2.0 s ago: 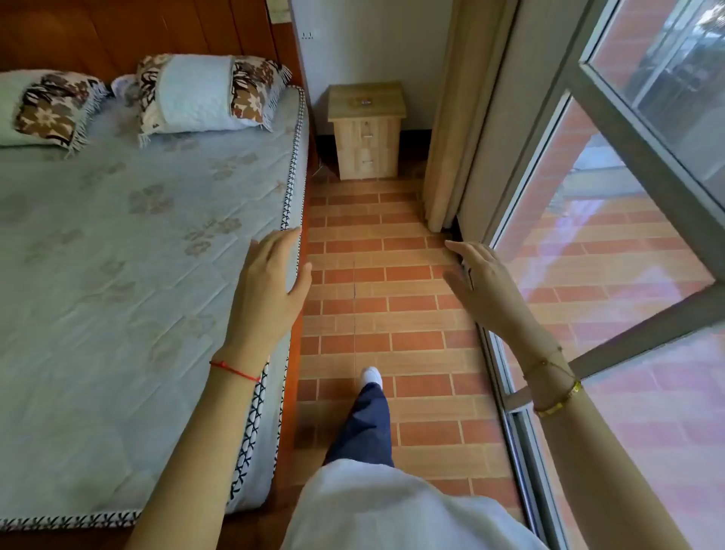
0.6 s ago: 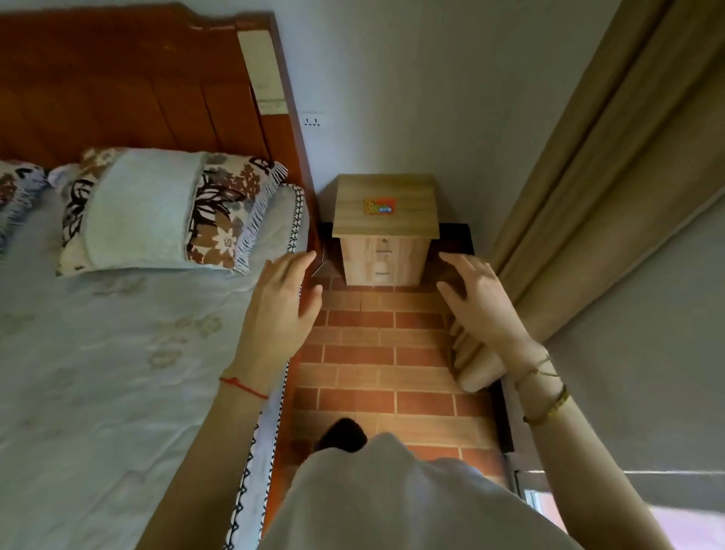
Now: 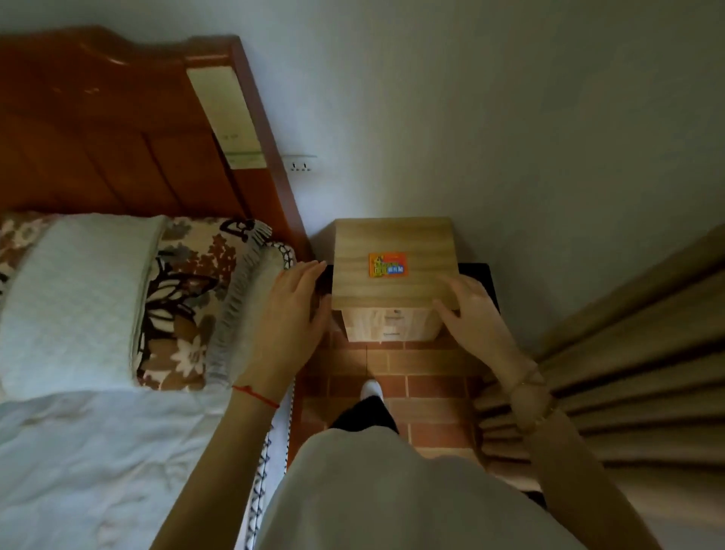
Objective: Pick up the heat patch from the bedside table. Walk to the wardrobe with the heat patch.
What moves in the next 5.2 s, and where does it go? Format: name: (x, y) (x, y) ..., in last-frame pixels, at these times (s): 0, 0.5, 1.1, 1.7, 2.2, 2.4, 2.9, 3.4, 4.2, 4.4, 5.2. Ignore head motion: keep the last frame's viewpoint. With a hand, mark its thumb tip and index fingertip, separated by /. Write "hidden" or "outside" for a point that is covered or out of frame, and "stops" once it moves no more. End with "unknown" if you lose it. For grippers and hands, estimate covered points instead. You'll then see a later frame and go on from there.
orange heat patch packet: (387, 264) (387, 264) (387, 264) (386, 264) (393, 228) (391, 209) (372, 198) (347, 232) outside outside hidden
left hand: (325, 298)/(320, 263) (328, 214)/(325, 200) (354, 261)/(350, 253) (358, 263)/(355, 256) (354, 226)/(351, 216) (350, 207)/(346, 197) (322, 214)/(318, 201) (310, 268)/(292, 259) outside outside unknown
right hand: (437, 300)/(438, 280) (416, 227)/(418, 219) (400, 264)/(407, 265) (404, 265)/(404, 267) (413, 228)/(408, 225) (416, 208)/(410, 204) (403, 201)/(393, 191) (382, 222)/(370, 214) outside outside unknown

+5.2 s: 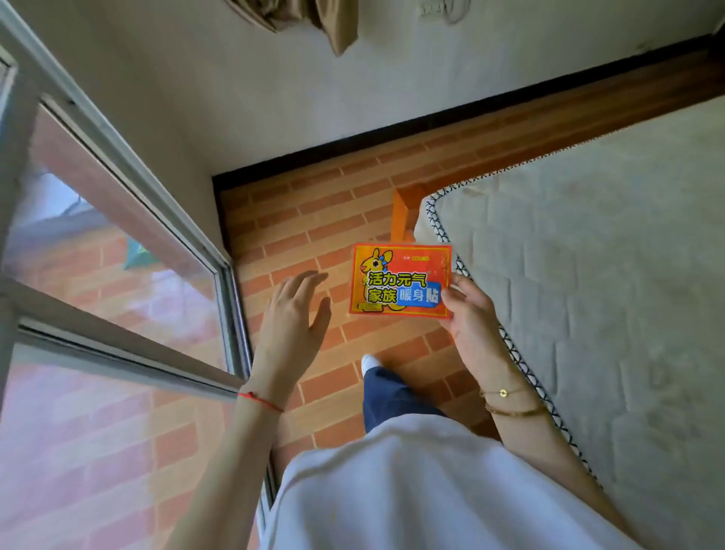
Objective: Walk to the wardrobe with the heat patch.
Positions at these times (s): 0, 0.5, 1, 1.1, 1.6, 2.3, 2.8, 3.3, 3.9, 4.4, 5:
orange heat patch packet: (401, 280) (343, 129) (332, 41) (335, 28) outside outside outside outside outside outside outside
left hand: (324, 301)/(325, 278) (278, 138)/(277, 134) (282, 43)/(283, 41) (287, 27)/(290, 19) outside outside outside outside outside outside outside
right hand: (441, 294)/(429, 276) (374, 133)/(365, 123) (355, 49)/(350, 38) (356, 32)/(355, 28) (406, 4)/outside outside outside outside outside outside outside

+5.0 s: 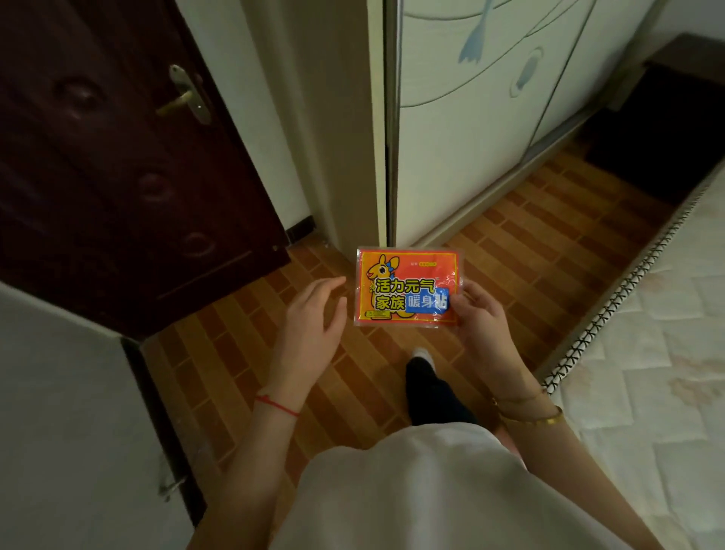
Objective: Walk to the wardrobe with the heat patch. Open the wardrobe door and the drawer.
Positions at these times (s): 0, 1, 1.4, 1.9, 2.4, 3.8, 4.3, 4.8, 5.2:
orange heat patch packet: (408, 287) (490, 106) (454, 84) (440, 77) (444, 74) outside outside outside outside
white sliding wardrobe door with dolphin print: (476, 108) (476, 108) (476, 108) (468, 24) (488, 17) outside outside outside outside
left hand: (343, 297)/(343, 277) (467, 110)/(469, 106) (439, 86)/(435, 84) (423, 79)/(420, 75) (428, 75)/(422, 75) outside outside outside outside
right hand: (449, 295)/(439, 285) (521, 107)/(512, 105) (491, 37)/(491, 28) (447, 14)/(458, 2) (462, 4)/outside outside outside outside outside

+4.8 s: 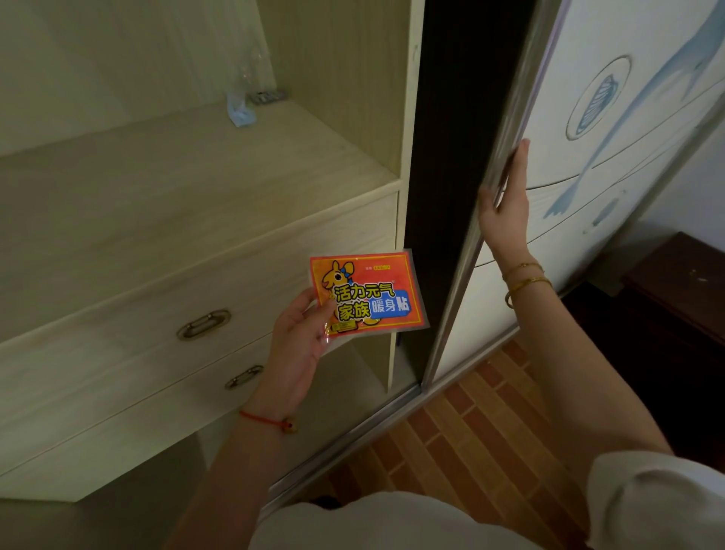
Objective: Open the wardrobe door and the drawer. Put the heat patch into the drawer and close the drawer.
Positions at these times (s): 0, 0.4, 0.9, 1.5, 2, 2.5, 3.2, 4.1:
orange heat patch packet: (368, 294) (347, 310) (218, 378) (69, 471) (57, 463) (67, 466) (158, 532) (227, 549)
white sliding wardrobe door with dolphin print: (589, 170) (511, 278) stops
light wooden drawer with metal handle: (240, 378) (240, 378) (240, 378) (240, 378) (243, 374) (256, 375) (287, 448) (289, 459)
left hand: (334, 306)/(338, 289) (313, 324)/(318, 305) (185, 410)/(189, 386) (38, 513)/(41, 488) (27, 504)/(32, 477) (24, 511)/(38, 476) outside/(121, 528) outside
right hand: (484, 186)/(527, 146) (446, 207)/(482, 168) (299, 331)/(298, 324) (241, 376)/(241, 375) (242, 374)/(238, 375) (250, 385)/(246, 387) (304, 513)/(300, 523) (349, 503)/(348, 533)

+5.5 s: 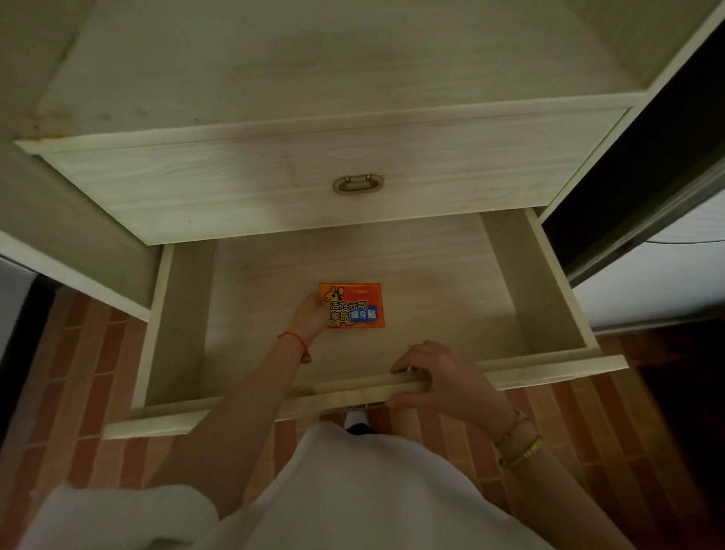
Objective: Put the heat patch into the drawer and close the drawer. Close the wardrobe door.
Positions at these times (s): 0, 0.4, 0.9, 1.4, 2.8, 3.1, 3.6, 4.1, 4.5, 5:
white sliding wardrobe door with dolphin print: (668, 266) (668, 266) (668, 266) (668, 266) (668, 266) (668, 266) (668, 266) (668, 266) outside outside
light wooden drawer with metal handle: (362, 340) (362, 340) (369, 345) (370, 333) (357, 252) stops
left hand: (335, 304)/(339, 310) (311, 326)/(317, 310) (338, 446)/(343, 438) (346, 430)/(349, 397) (321, 270)/(330, 249) (357, 260)/(368, 241) (567, 232)/(586, 208) outside outside (693, 209)/outside
right hand: (387, 400)/(392, 371) (398, 401)/(402, 375) (425, 434)/(424, 409) (422, 405)/(423, 384) (383, 261)/(393, 237) (424, 254)/(428, 238) (697, 205)/outside outside outside outside

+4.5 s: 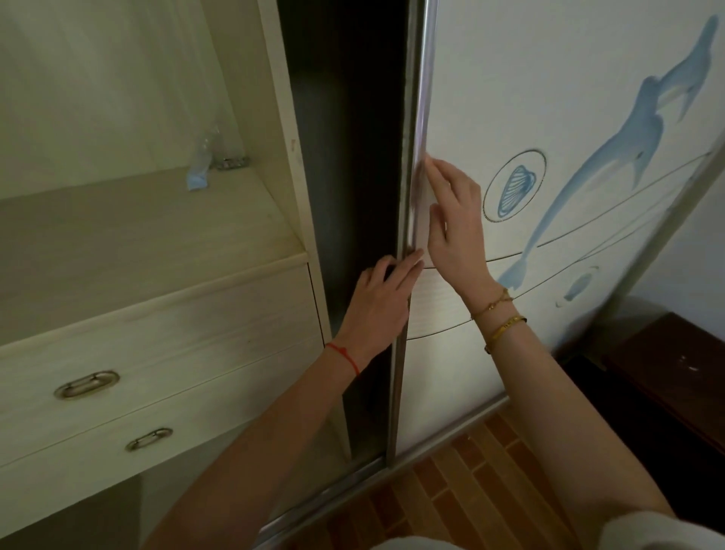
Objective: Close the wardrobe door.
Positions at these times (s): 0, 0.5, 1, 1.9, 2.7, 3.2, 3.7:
white sliding wardrobe door with dolphin print: (544, 221) (513, 227) (452, 233) (323, 276) (152, 290) (86, 324) (66, 357)
left hand: (402, 305)/(416, 264) (367, 319)/(372, 278) (277, 359)/(282, 308) (33, 468)/(33, 399) outside outside outside
right hand: (444, 211)/(435, 161) (400, 226)/(386, 172) (290, 252)/(265, 194) outside outside outside outside

